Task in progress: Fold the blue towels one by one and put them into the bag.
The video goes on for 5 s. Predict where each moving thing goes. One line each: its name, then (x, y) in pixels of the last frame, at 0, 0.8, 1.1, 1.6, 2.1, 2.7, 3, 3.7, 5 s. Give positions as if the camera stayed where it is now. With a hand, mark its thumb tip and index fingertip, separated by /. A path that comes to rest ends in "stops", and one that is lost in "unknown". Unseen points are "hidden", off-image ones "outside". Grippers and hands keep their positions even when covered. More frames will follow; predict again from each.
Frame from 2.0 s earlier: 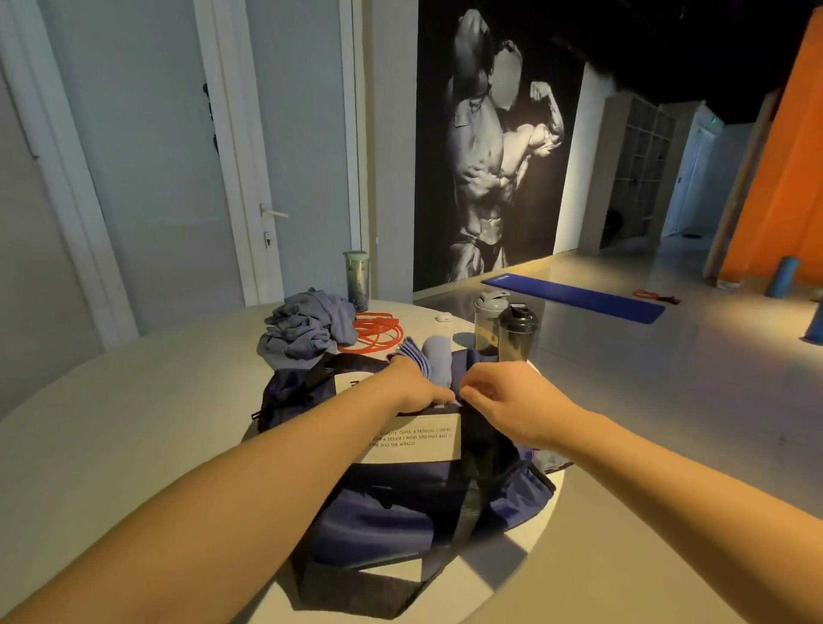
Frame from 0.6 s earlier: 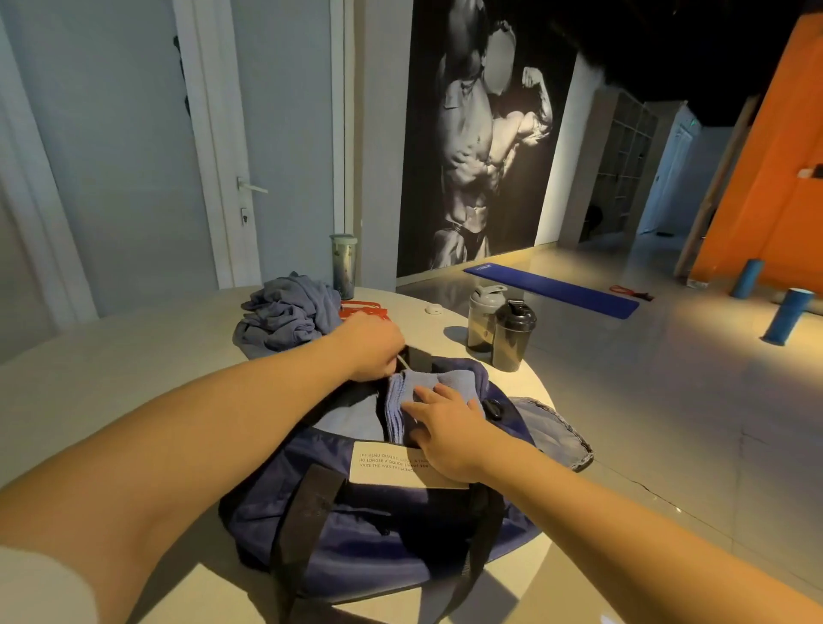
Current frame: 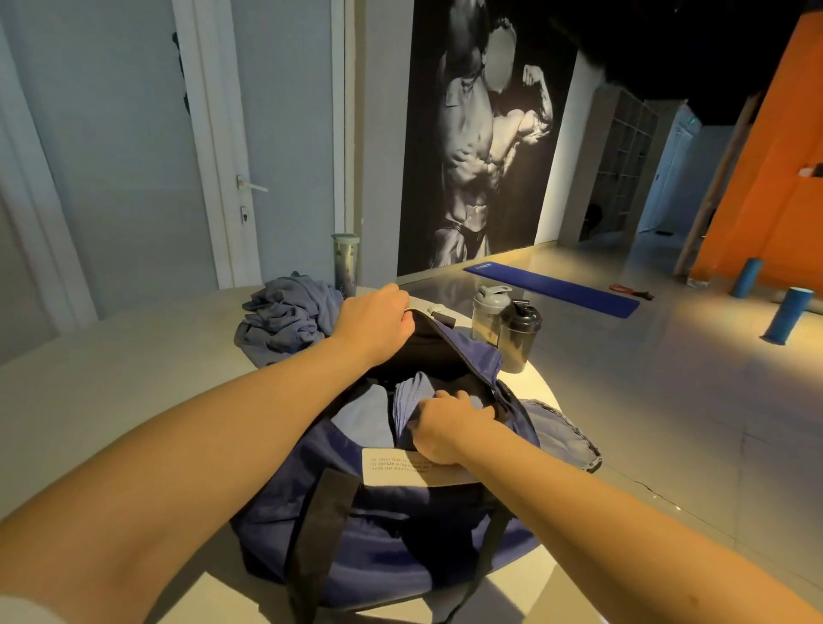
navy duffel bag: (392, 482) (399, 475) (406, 455) (418, 441) (426, 438) stops
blue towel: (422, 403) (443, 408) stops
blue towel: (291, 306) (291, 306) (291, 306) (291, 306) (291, 306) (288, 306) (285, 273) (276, 290) (92, 299)
left hand: (409, 302)/(402, 306) (318, 502)/(269, 423) (355, 480)/(310, 423) (322, 446)/(304, 420) (251, 351)/(257, 350) (271, 313)/(268, 319) (253, 240)/(255, 244) (271, 263)/(257, 257) (18, 206)/(8, 204)
right hand: (410, 426)/(420, 399) (446, 500)/(493, 429) (465, 464)/(501, 425) (468, 441)/(492, 385) (298, 314)/(300, 305) (305, 302)/(307, 305) (310, 246)/(297, 248) (286, 220)/(284, 231) (186, 171)/(172, 178)

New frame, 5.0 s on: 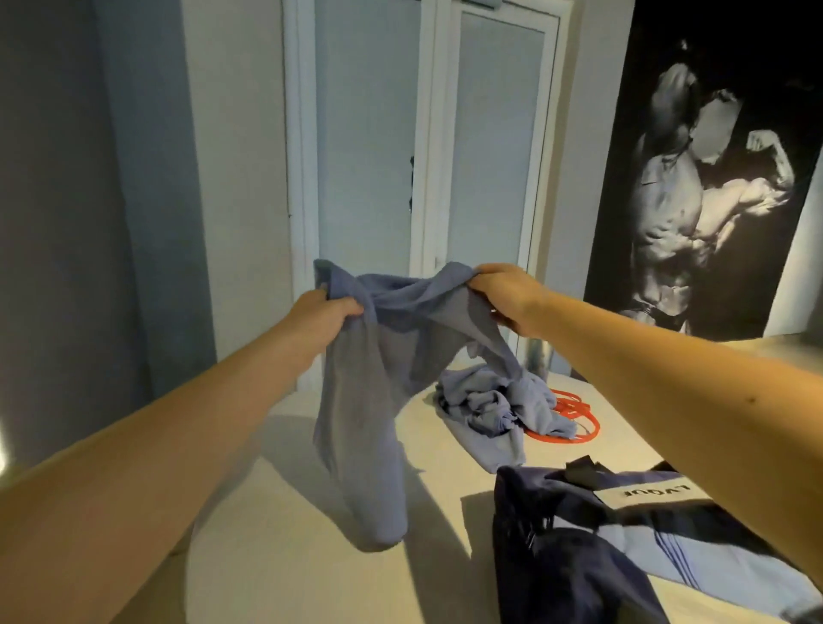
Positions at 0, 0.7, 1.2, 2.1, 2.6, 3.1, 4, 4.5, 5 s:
blue towel: (379, 373) (372, 448) (329, 377) (352, 386) (343, 490) (348, 528) (327, 622) outside outside
left hand: (368, 307)/(350, 301) (334, 299)/(338, 316) (265, 66)/(250, 114) (267, 148)/(237, 154) (287, 346)/(282, 350) (318, 412)/(300, 401) outside outside outside
right hand: (471, 280)/(459, 285) (401, 358)/(406, 349) (500, 237)/(478, 240) (493, 187)/(487, 193) (414, 337)/(414, 342) (399, 409)/(410, 393) outside outside outside

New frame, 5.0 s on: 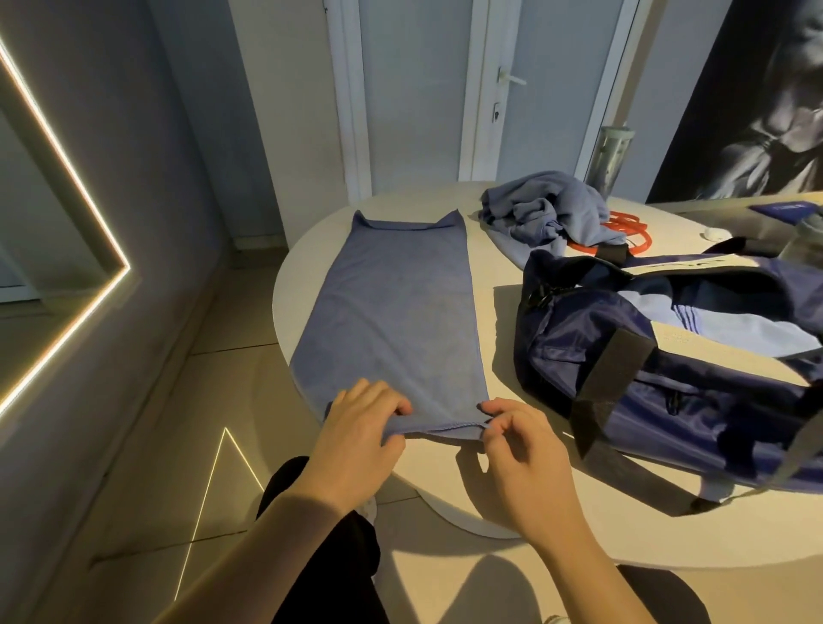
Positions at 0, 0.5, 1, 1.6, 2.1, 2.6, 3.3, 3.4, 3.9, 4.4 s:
blue towel: (396, 328) (390, 332) (377, 348) (411, 291) (411, 315) (408, 301) (405, 182) (409, 157) (419, 192) (422, 180)
left hand: (390, 434)/(404, 425) (296, 431)/(302, 425) (273, 351)/(282, 352) (353, 209)/(353, 213) (369, 242)/(370, 246) (356, 250)/(354, 252) (305, 125)/(291, 119) (293, 74)/(282, 69) (260, 35)/(273, 30) outside/(291, 31)
right hand: (491, 428)/(487, 442) (498, 417)/(487, 432) (465, 338)/(465, 341) (464, 190)/(466, 194) (460, 239)/(462, 241) (467, 203)/(467, 208) (511, 45)/(509, 48) (531, 10)/(527, 11) outside (563, 0)/outside

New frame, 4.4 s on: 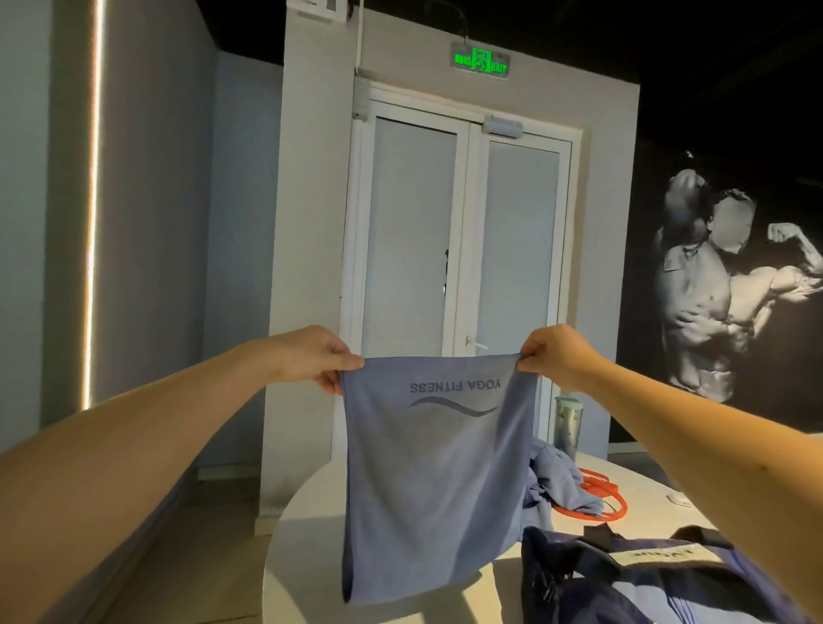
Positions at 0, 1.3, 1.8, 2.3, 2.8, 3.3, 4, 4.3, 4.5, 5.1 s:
blue towel: (435, 470) (397, 475) (387, 623) (387, 570) (386, 573) (397, 573) (385, 574) (387, 588) (388, 609) outside
left hand: (363, 363)/(357, 377) (315, 448)/(314, 465) outside (313, 516)/(317, 534) (328, 517)/(326, 522) (360, 545)/(348, 529) (438, 613)/(436, 582) outside outside outside
right hand: (524, 365)/(523, 360) (481, 461)/(483, 462) outside (464, 525)/(465, 531) (449, 529)/(459, 533) (422, 528)/(432, 511) (452, 553)/(455, 542) (461, 583)/(470, 587) (467, 620)/outside outside

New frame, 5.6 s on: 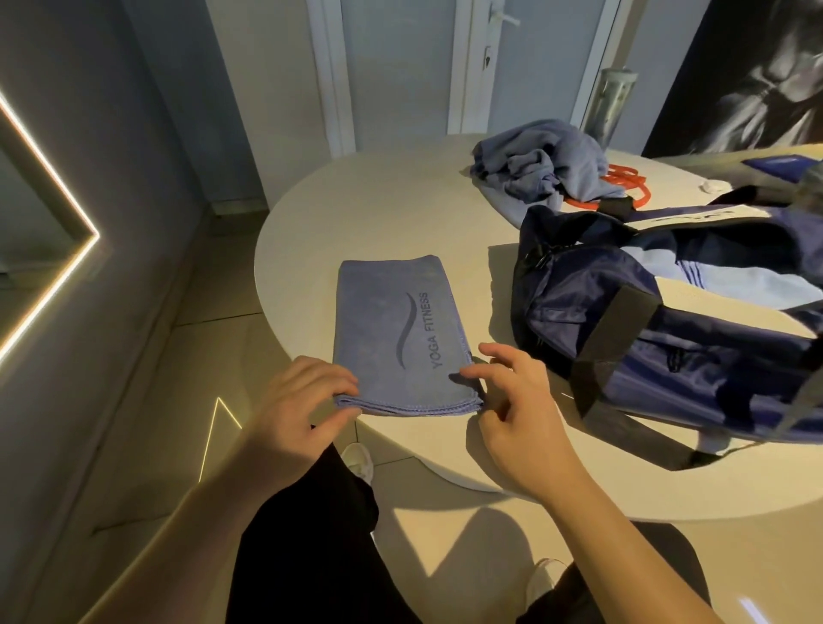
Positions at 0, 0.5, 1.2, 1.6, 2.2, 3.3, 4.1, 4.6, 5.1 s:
navy duffel bag: (675, 322) (675, 322) (675, 322) (675, 322) (675, 322) (675, 322) (675, 322) (649, 349) (644, 348)
blue towel: (401, 337) (396, 336) (389, 297) (389, 300) (382, 306) (423, 287) outside outside outside
left hand: (355, 408)/(355, 397) (344, 392)/(347, 387) (346, 252)/(341, 259) (347, 262)/(345, 264) (372, 284)/(364, 270) (439, 260)/(418, 246) (785, 194)/outside (772, 227)/(768, 201) (800, 121)/(797, 130)
right hand: (494, 412)/(458, 376) (462, 392)/(453, 376) (428, 252)/(436, 264) (428, 252)/(441, 240) (399, 272)/(409, 255) (460, 266)/(442, 268) outside outside (822, 205)/outside

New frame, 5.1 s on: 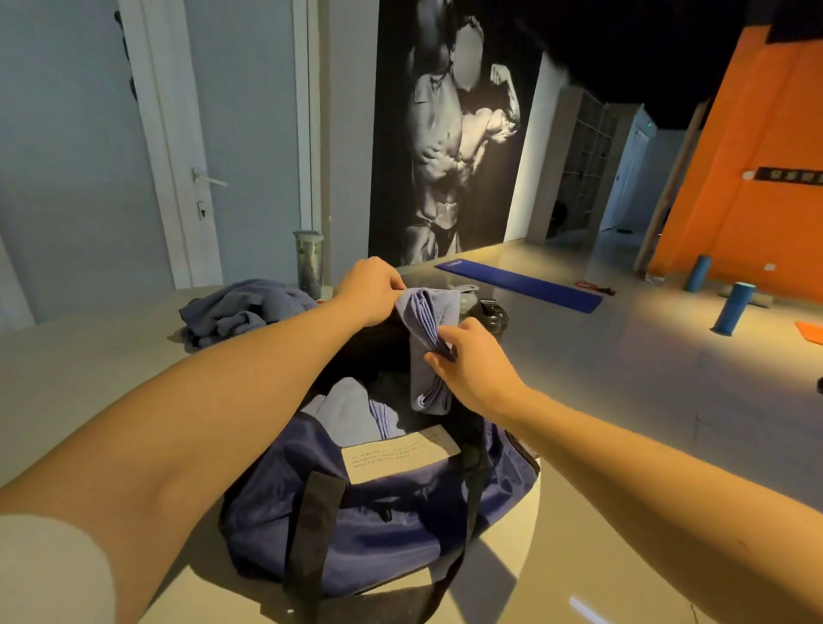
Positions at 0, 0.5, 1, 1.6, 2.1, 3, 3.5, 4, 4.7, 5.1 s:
navy duffel bag: (379, 482) (383, 477) (388, 477) (392, 466) (391, 471) (394, 463) (365, 417) stops
blue towel: (431, 345) (397, 348) (433, 384) (441, 393) (450, 402) hidden hidden hidden hidden hidden
blue towel: (251, 309) (251, 309) (251, 309) (251, 309) (251, 309) (251, 309) (251, 309) (281, 306) (264, 264) (219, 150)
left hand: (400, 292)/(403, 296) (420, 275)/(408, 281) (420, 335)/(413, 327) (444, 420)/(428, 415) (450, 457)/(426, 439) (391, 383)/(389, 375) (203, 319)/(202, 324) (257, 306)/(245, 309) (244, 219)/(227, 201) (173, 113)/(172, 135)
right hand: (427, 353)/(431, 352) (423, 377)/(434, 366) (426, 370)/(435, 362) (463, 355)/(456, 351) (480, 431)/(484, 420) (420, 358)/(411, 348) (291, 301)/(288, 293) (285, 279)/(286, 287) (252, 152)/(243, 157) (218, 20)/(198, 24)

